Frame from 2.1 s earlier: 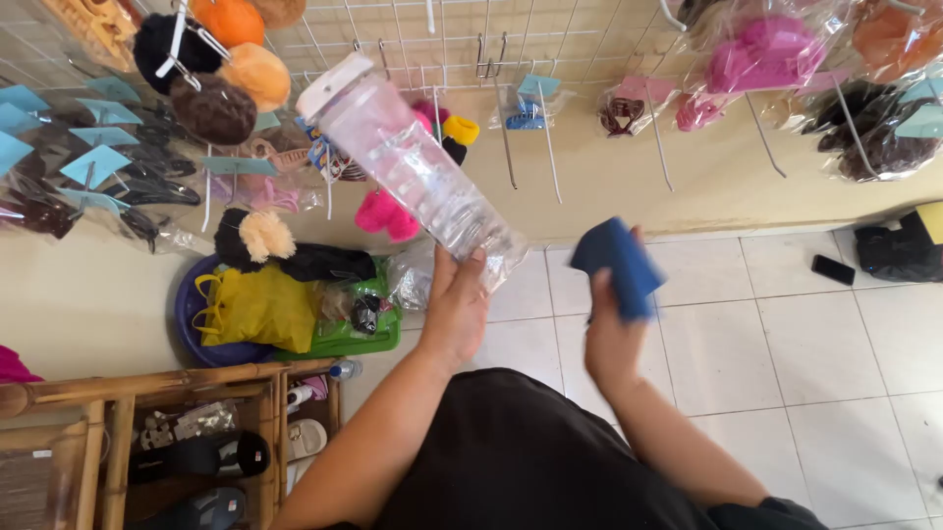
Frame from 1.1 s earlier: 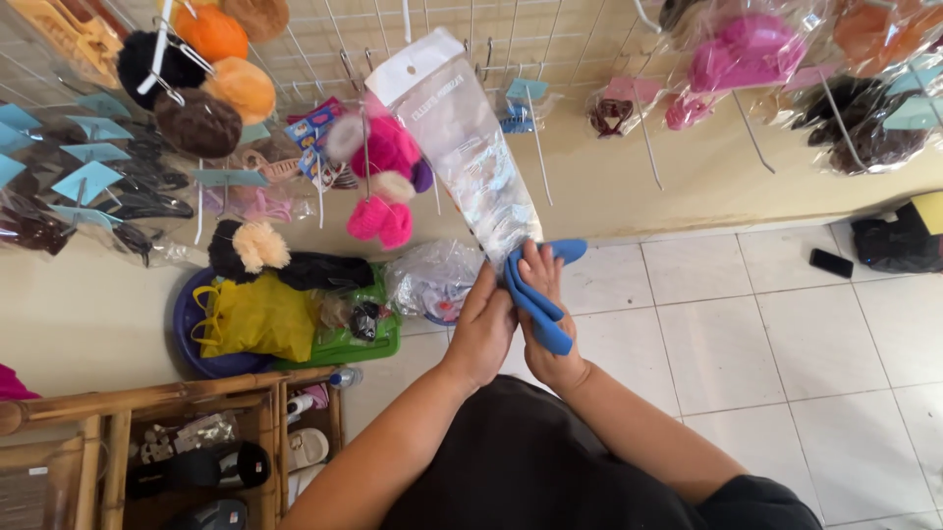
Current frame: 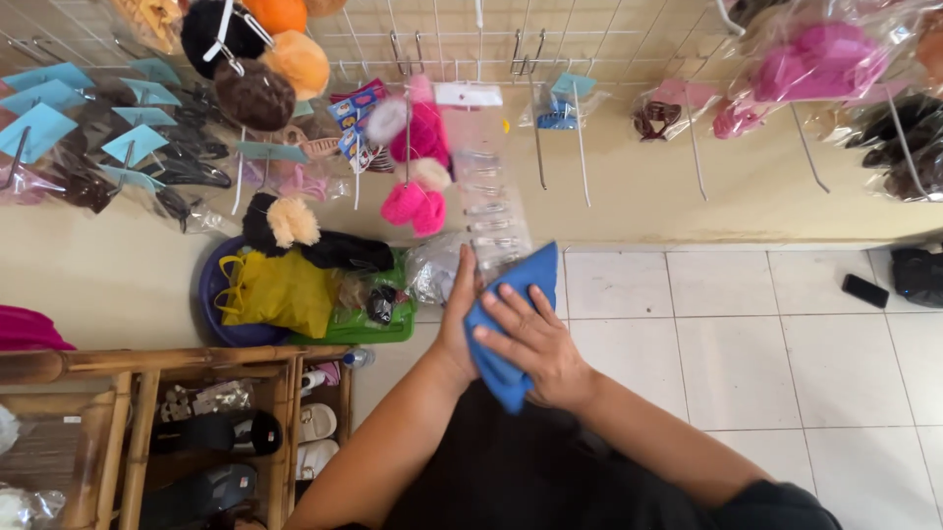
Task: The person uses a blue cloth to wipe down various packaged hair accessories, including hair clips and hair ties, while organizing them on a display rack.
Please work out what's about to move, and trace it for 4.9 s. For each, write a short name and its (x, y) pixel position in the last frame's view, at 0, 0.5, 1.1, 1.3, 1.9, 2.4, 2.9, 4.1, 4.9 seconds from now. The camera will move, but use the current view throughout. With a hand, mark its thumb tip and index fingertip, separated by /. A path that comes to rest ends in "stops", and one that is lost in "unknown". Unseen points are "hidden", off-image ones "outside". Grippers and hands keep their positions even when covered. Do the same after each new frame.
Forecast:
blue cloth: (510, 321) (578, 213) (570, 263) (570, 270) (548, 265) (504, 261) (438, 298) (572, 267) (691, 218)
long packet of colorful hair clips: (486, 199) (555, 208) (514, 296) (509, 292) (524, 340) (484, 347) (448, 356) (512, 324) (668, 158)
left hand: (461, 249)/(527, 258) (549, 319)/(531, 268) (512, 269)/(512, 243) (477, 257)/(491, 231) (506, 283)/(526, 246) (458, 261)/(510, 247) (421, 263)/(470, 242) (514, 252)/(564, 245) (679, 96)/(697, 84)
right hand: (504, 365)/(481, 331) (535, 230)/(552, 197) (515, 299)/(520, 257) (557, 271)/(556, 254) (522, 269)/(532, 219) (493, 254)/(492, 208) (421, 299)/(416, 247) (562, 241)/(587, 196) (687, 204)/(668, 187)

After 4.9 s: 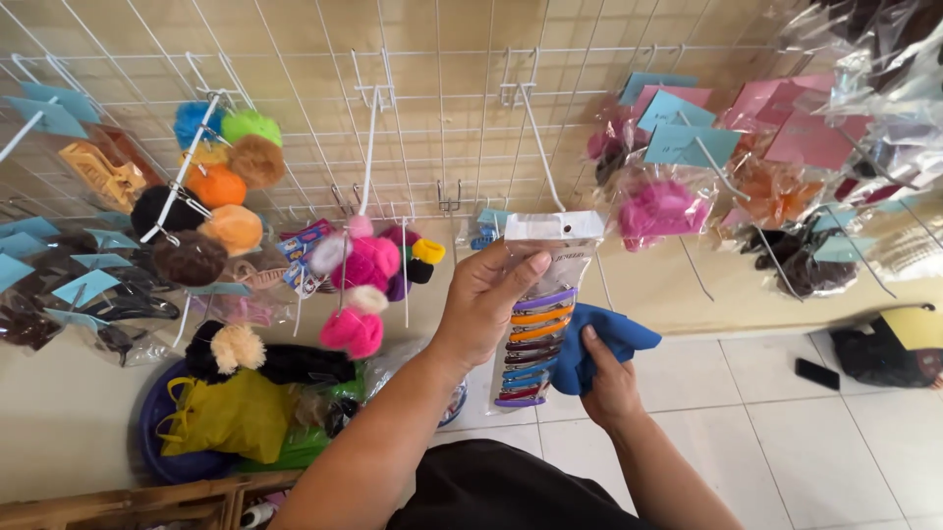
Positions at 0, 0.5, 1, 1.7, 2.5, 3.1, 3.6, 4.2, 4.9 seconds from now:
blue cloth: (597, 343) (599, 332) (594, 332) (596, 356) (581, 344) (564, 354) (533, 298) (503, 245) (540, 332)
long packet of colorful hair clips: (539, 312) (552, 283) (536, 214) (547, 145) (554, 191) (539, 223) (531, 262) (475, 349) (477, 359)
packaged blue claw clip: (486, 231) (486, 231) (486, 231) (486, 231) (486, 231) (486, 231) (486, 231) (483, 227) (517, 323)
left hand: (539, 264)/(555, 251) (538, 232)/(554, 224) (527, 160)/(537, 152) (539, 109)/(532, 95) (541, 144)/(533, 126) (515, 207)/(508, 187) (497, 261)/(490, 242) (467, 349)/(462, 336) (474, 350)/(478, 343)
right hand: (590, 330)/(575, 314) (588, 320)/(570, 311) (598, 318)/(575, 306) (599, 343)/(578, 341) (583, 333)/(566, 328) (562, 349)/(546, 336) (530, 260)/(521, 261) (498, 217)/(509, 209) (531, 310)/(536, 306)

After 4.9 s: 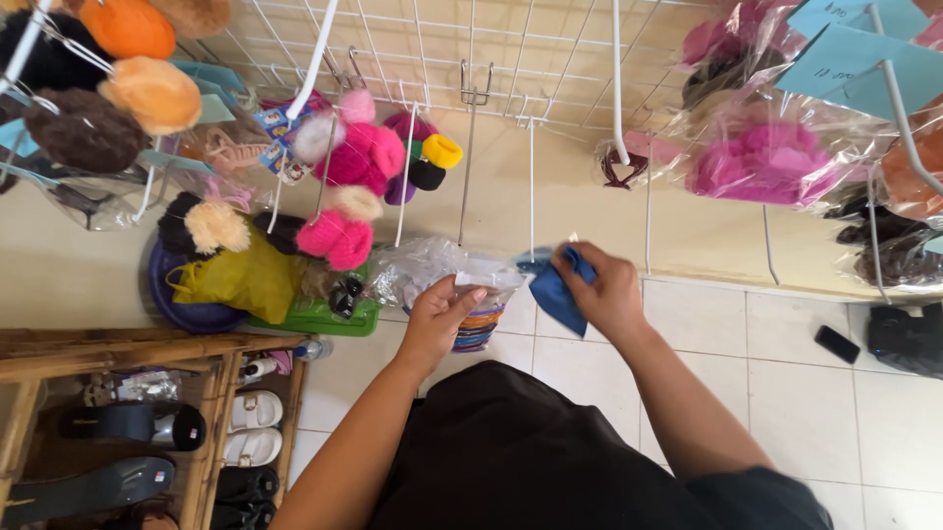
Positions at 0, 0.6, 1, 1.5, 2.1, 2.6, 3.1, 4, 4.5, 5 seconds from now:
blue cloth: (560, 289) (606, 334) (608, 335) (610, 346) (641, 316) (672, 239) (657, 211) (588, 310) (512, 307) (287, 409)
long packet of colorful hair clips: (480, 311) (503, 300) (507, 289) (529, 157) (515, 131) stops
packaged blue claw clip: (536, 264) (577, 301) (573, 297) (572, 300) (580, 288) (570, 226) (549, 187) (576, 21) outside outside
left hand: (479, 295)/(487, 285) (507, 273)/(514, 268) (512, 258)/(518, 254) (531, 147)/(533, 142) (529, 210)/(522, 192) (513, 251)/(524, 120) (567, 147)/(569, 133) outside (452, 156)/(433, 163) (71, 511)/(75, 489)
right hand: (556, 262)/(563, 256) (605, 305)/(605, 302) (607, 304)/(606, 299) (606, 317)/(607, 311) (631, 290)/(631, 284) (672, 182)/(674, 178) (645, 147)/(646, 149) (586, 274)/(587, 240) (507, 264)/(495, 243) (275, 425)/(258, 383)

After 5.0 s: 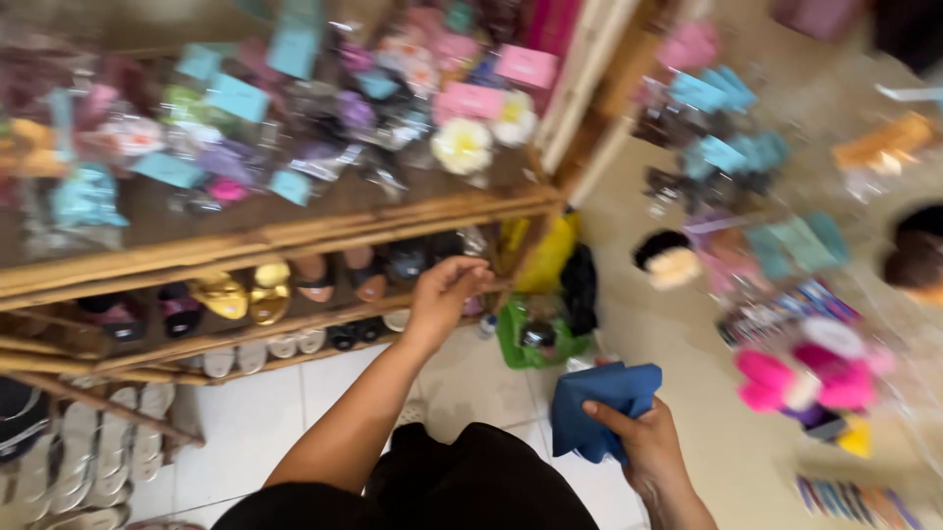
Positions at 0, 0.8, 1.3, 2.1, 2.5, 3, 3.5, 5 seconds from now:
blue cloth: (600, 408) (511, 174) (530, 264) (734, 376) (845, 464) outside outside (780, 495)
packaged white flower clip with pink tag: (464, 135) (504, 106) (485, 170) (688, 349) (820, 476) outside outside outside
left hand: (477, 274)/(486, 266) (402, 223)/(414, 218) (475, 202)/(495, 173) (666, 337)/(694, 364) (768, 404)/(791, 433) (882, 451)/(912, 493) (879, 526)/outside (862, 403)/(875, 435)
right hand: (590, 406)/(603, 369) (507, 152)/(511, 151) (523, 257)/(533, 227) (710, 367)/(758, 334) (831, 455)/(849, 432) outside outside (725, 488)/(771, 474)

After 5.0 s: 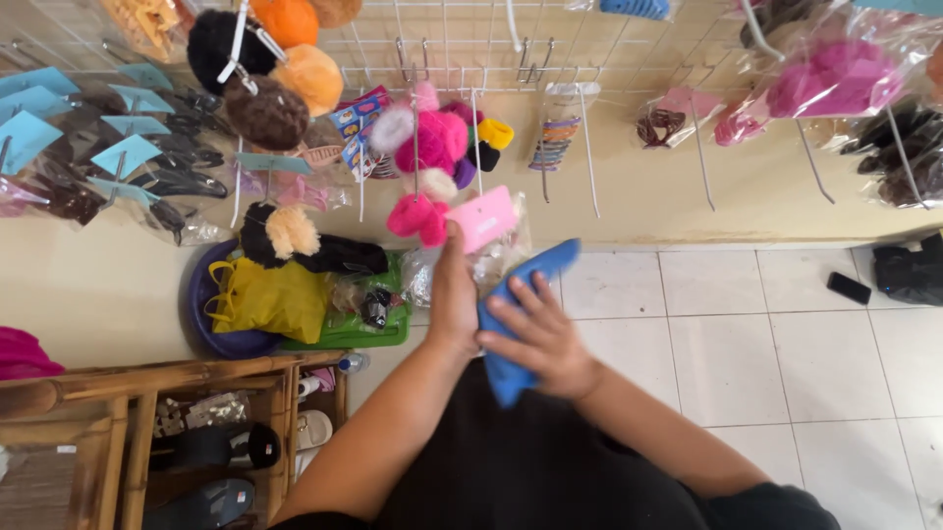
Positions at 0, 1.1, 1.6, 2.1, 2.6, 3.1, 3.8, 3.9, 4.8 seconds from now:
blue cloth: (516, 321) (603, 264) (623, 263) (524, 311) (544, 287) (518, 322) (524, 306) (539, 281) (537, 314)
packaged white flower clip with pink tag: (494, 253) (533, 288) (567, 246) (550, 244) (538, 231) (529, 245) (524, 238) (521, 306) (533, 250)
left hand: (445, 225)/(482, 204) (487, 235)/(530, 216) (568, 291)/(540, 211) (517, 275)/(540, 253) (512, 273)/(540, 257) (492, 240)/(540, 243) (484, 254)/(526, 238) (487, 255)/(525, 233) (498, 257)/(541, 237)
right hand: (505, 361)/(494, 332) (592, 253)/(564, 243) (588, 270)/(597, 231) (521, 321)/(517, 281) (542, 287)/(538, 249) (512, 330)/(501, 300) (523, 318)/(510, 270) (542, 284)/(522, 241) (544, 327)/(534, 287)

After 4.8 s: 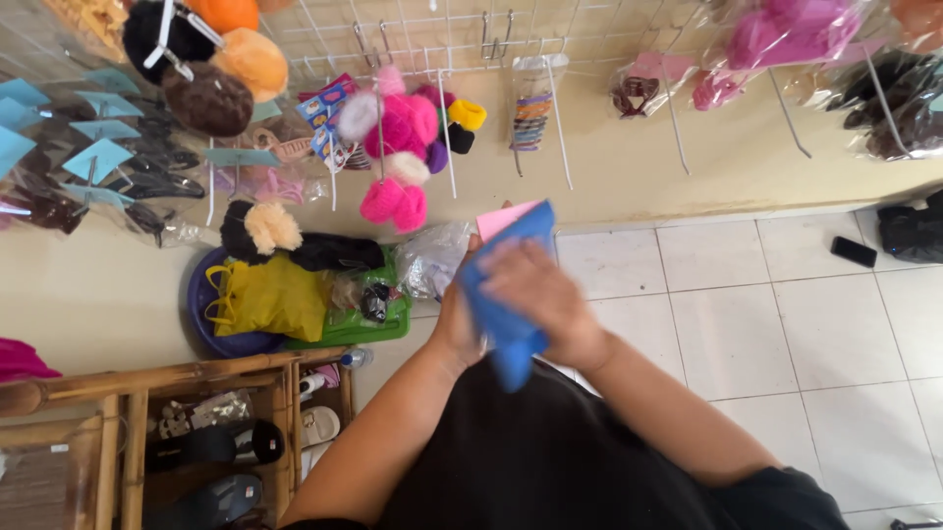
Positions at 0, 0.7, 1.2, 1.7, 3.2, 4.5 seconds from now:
blue cloth: (508, 294) (519, 236) (511, 311) (500, 283) (497, 300) (521, 306)
packaged white flower clip with pink tag: (504, 233) (506, 287) (484, 253) (506, 218) (496, 232) (490, 276)
left hand: (469, 241)/(513, 219) (467, 248)/(511, 237) (439, 210)/(485, 191) (479, 241)/(497, 201) (464, 239)/(503, 214) (440, 232)/(494, 229)
right hand: (516, 307)/(503, 267) (514, 248)/(503, 202) (513, 336)/(494, 315) (484, 295)/(484, 244) (502, 322)/(478, 274) (531, 336)/(508, 342)

